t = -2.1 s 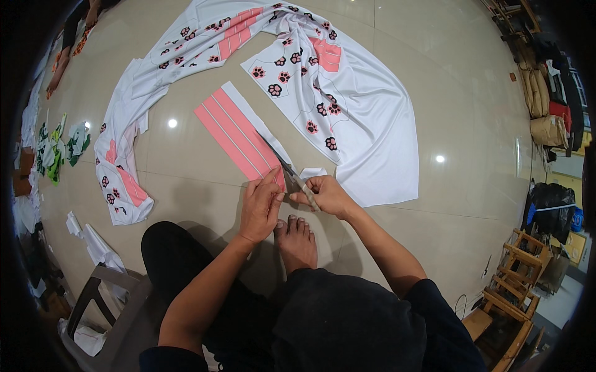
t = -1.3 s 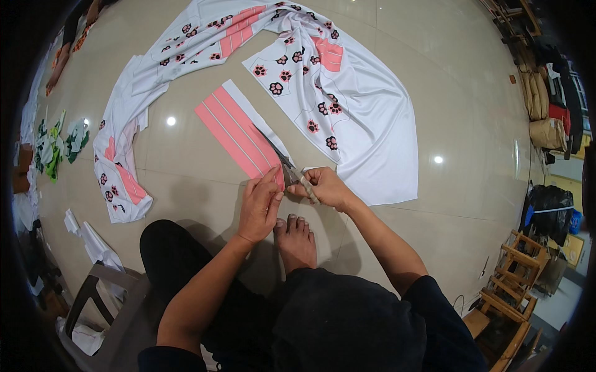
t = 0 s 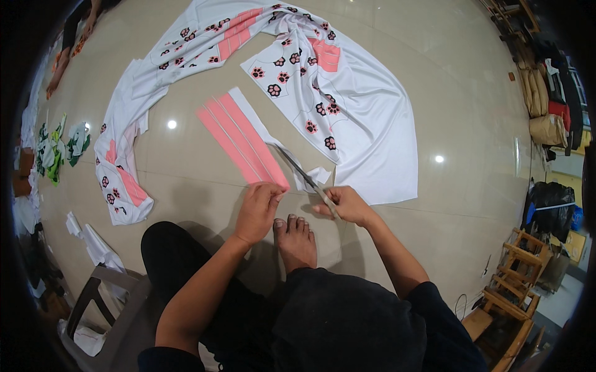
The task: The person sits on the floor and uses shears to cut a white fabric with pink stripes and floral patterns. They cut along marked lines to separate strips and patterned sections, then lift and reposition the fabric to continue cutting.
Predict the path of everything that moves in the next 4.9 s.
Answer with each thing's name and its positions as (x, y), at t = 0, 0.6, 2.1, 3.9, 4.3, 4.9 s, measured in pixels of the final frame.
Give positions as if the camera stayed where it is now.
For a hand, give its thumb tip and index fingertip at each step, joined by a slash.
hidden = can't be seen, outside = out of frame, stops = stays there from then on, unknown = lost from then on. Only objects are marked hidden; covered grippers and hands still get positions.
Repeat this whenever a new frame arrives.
large tailor's shears: (307, 179) (321, 219) (307, 207) (308, 210) (307, 208) (306, 204)
pink striped fabric piece: (242, 142) (262, 153) (265, 156) stops
left hand: (279, 197)/(277, 191) (290, 201)/(285, 188) (291, 200)/(285, 192) (293, 200)/(288, 187) (293, 201)/(289, 184) (291, 202)/(289, 191)
right hand: (313, 209)/(330, 211) (324, 248)/(331, 250) (305, 234)/(315, 239) (306, 238)/(314, 244) (304, 235)/(313, 242) (302, 230)/(309, 235)

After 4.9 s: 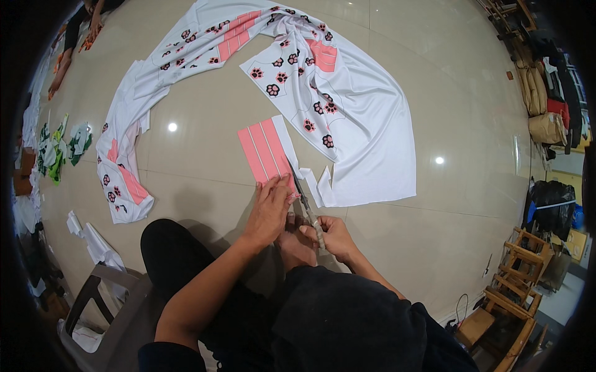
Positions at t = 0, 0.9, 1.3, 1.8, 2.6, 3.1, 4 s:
large tailor's shears: (305, 202) (306, 203) (304, 198) (304, 198) (302, 194) (301, 191) (300, 184)
left hand: (291, 199)/(289, 189) (290, 198)/(289, 186) (290, 199)/(289, 187) (289, 200)/(288, 189) (290, 200)/(288, 177) (290, 200)/(287, 192) (291, 202)/(287, 192)
right hand: (302, 228)/(308, 233) (304, 231)/(312, 237) (300, 225)/(307, 230) (301, 226)/(310, 232) (299, 221)/(308, 226) (298, 219)/(307, 223) (296, 211)/(303, 217)

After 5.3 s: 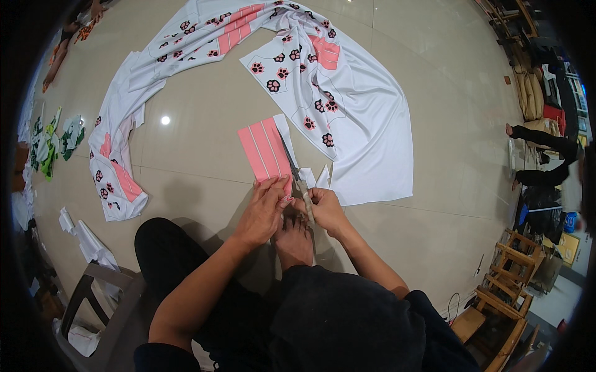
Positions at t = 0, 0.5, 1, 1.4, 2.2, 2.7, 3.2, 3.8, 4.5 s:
large tailor's shears: (296, 174) (296, 173) (295, 169) (294, 163) (293, 161) (292, 157) (330, 210) (338, 247) (321, 221)
pink striped fabric piece: (265, 153) (266, 153) (266, 153) (267, 153) (266, 154) (267, 154) (264, 159) (264, 165) (257, 181)
narrow white fabric strip: (304, 172) (304, 172) (304, 172) (304, 172) (304, 172) (304, 172) (304, 172) (331, 201) (327, 212)
left hand: (287, 202)/(285, 191) (287, 202)/(285, 194) (286, 202)/(286, 186) (287, 203)/(287, 183) (285, 202)/(285, 189) (287, 203)/(284, 188) (272, 192)/(264, 178) (320, 213)/(322, 208) (266, 208)/(272, 175)
right hand: (292, 201)/(301, 205) (292, 200)/(302, 207) (291, 197)/(301, 203) (290, 190)/(298, 197) (289, 188)/(299, 195) (287, 183)/(297, 191) (321, 236)/(329, 241) (324, 268)/(327, 267) (326, 244)/(336, 237)

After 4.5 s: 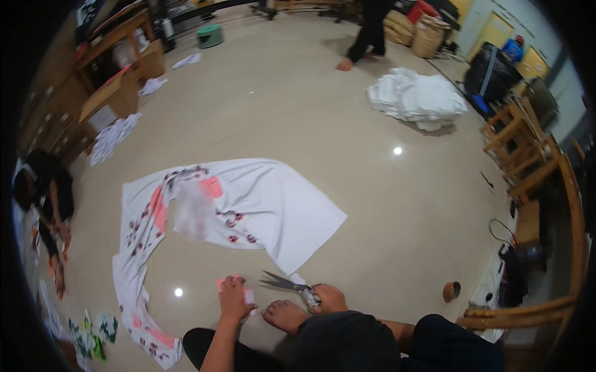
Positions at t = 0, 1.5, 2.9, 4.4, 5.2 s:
large tailor's shears: (298, 288) (357, 262) (341, 286) (324, 248) (266, 274)
pink striped fabric piece: (238, 291) (160, 344) (167, 371) stops
large white paw-print fabric: (242, 205) (242, 205) (218, 214) (227, 241) (218, 227)
left hand: (256, 304)/(243, 281) (144, 328)/(142, 325) (127, 357)/(122, 356) (297, 313)/(287, 309) (289, 311)/(282, 303)
right hand: (315, 300)/(318, 290) (276, 309)/(271, 304) (273, 316)/(265, 310) (327, 269)/(332, 256) (281, 301)/(275, 278)

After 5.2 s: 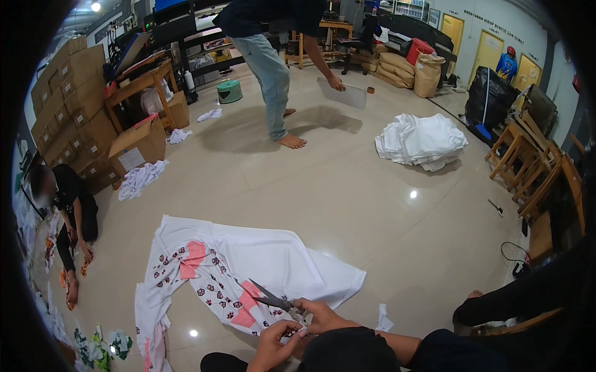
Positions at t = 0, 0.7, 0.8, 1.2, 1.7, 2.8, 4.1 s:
large tailor's shears: (284, 305) (342, 261) (341, 263) (379, 219) (357, 96) (306, 262) (326, 253)
large white paw-print fabric: (242, 270) (226, 272) (226, 274) (241, 275) (190, 189) (231, 271) (227, 277)
left hand: (303, 334)/(297, 328) (280, 309)/(266, 290) (273, 313)/(267, 295) (208, 306)/(208, 294) (63, 232)/(58, 212) (208, 330)/(192, 314) (175, 350)/(176, 345)
right hand: (298, 329)/(292, 309) (333, 313)/(328, 294) (332, 315)/(327, 295) (355, 256)/(359, 244) (326, 133)/(331, 124) (305, 278)/(316, 267) (318, 278)/(322, 275)

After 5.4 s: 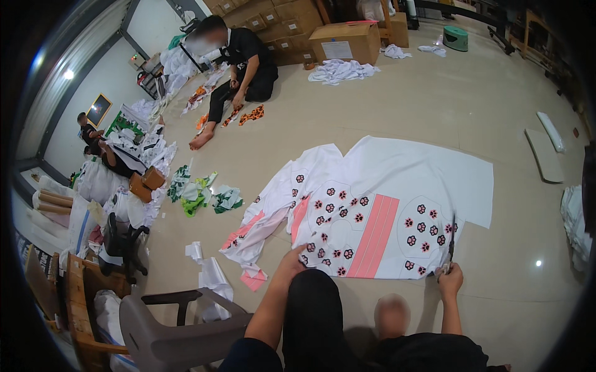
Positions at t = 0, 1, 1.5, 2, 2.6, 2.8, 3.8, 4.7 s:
large tailor's shears: (451, 249) (543, 175) (506, 217) (490, 254) (481, 281) (453, 308) (427, 301) (427, 296)
large white paw-print fabric: (382, 209) (409, 177) (405, 194) (405, 200) (407, 200) (411, 200) (407, 205) (408, 207)
left hand: (305, 242)/(310, 243) (296, 175)/(294, 173) (325, 226)/(322, 224) (330, 232)/(324, 210) (328, 242)/(322, 215) (354, 245)/(351, 218) (423, 270)/(423, 278) (429, 271)/(426, 276)
right hand: (443, 267)/(448, 269) (527, 187)/(527, 189) (490, 225)/(494, 230) (476, 267)/(489, 267) (462, 297)/(467, 300) (436, 325)/(438, 328) (417, 313)/(414, 319) (418, 309)/(416, 316)

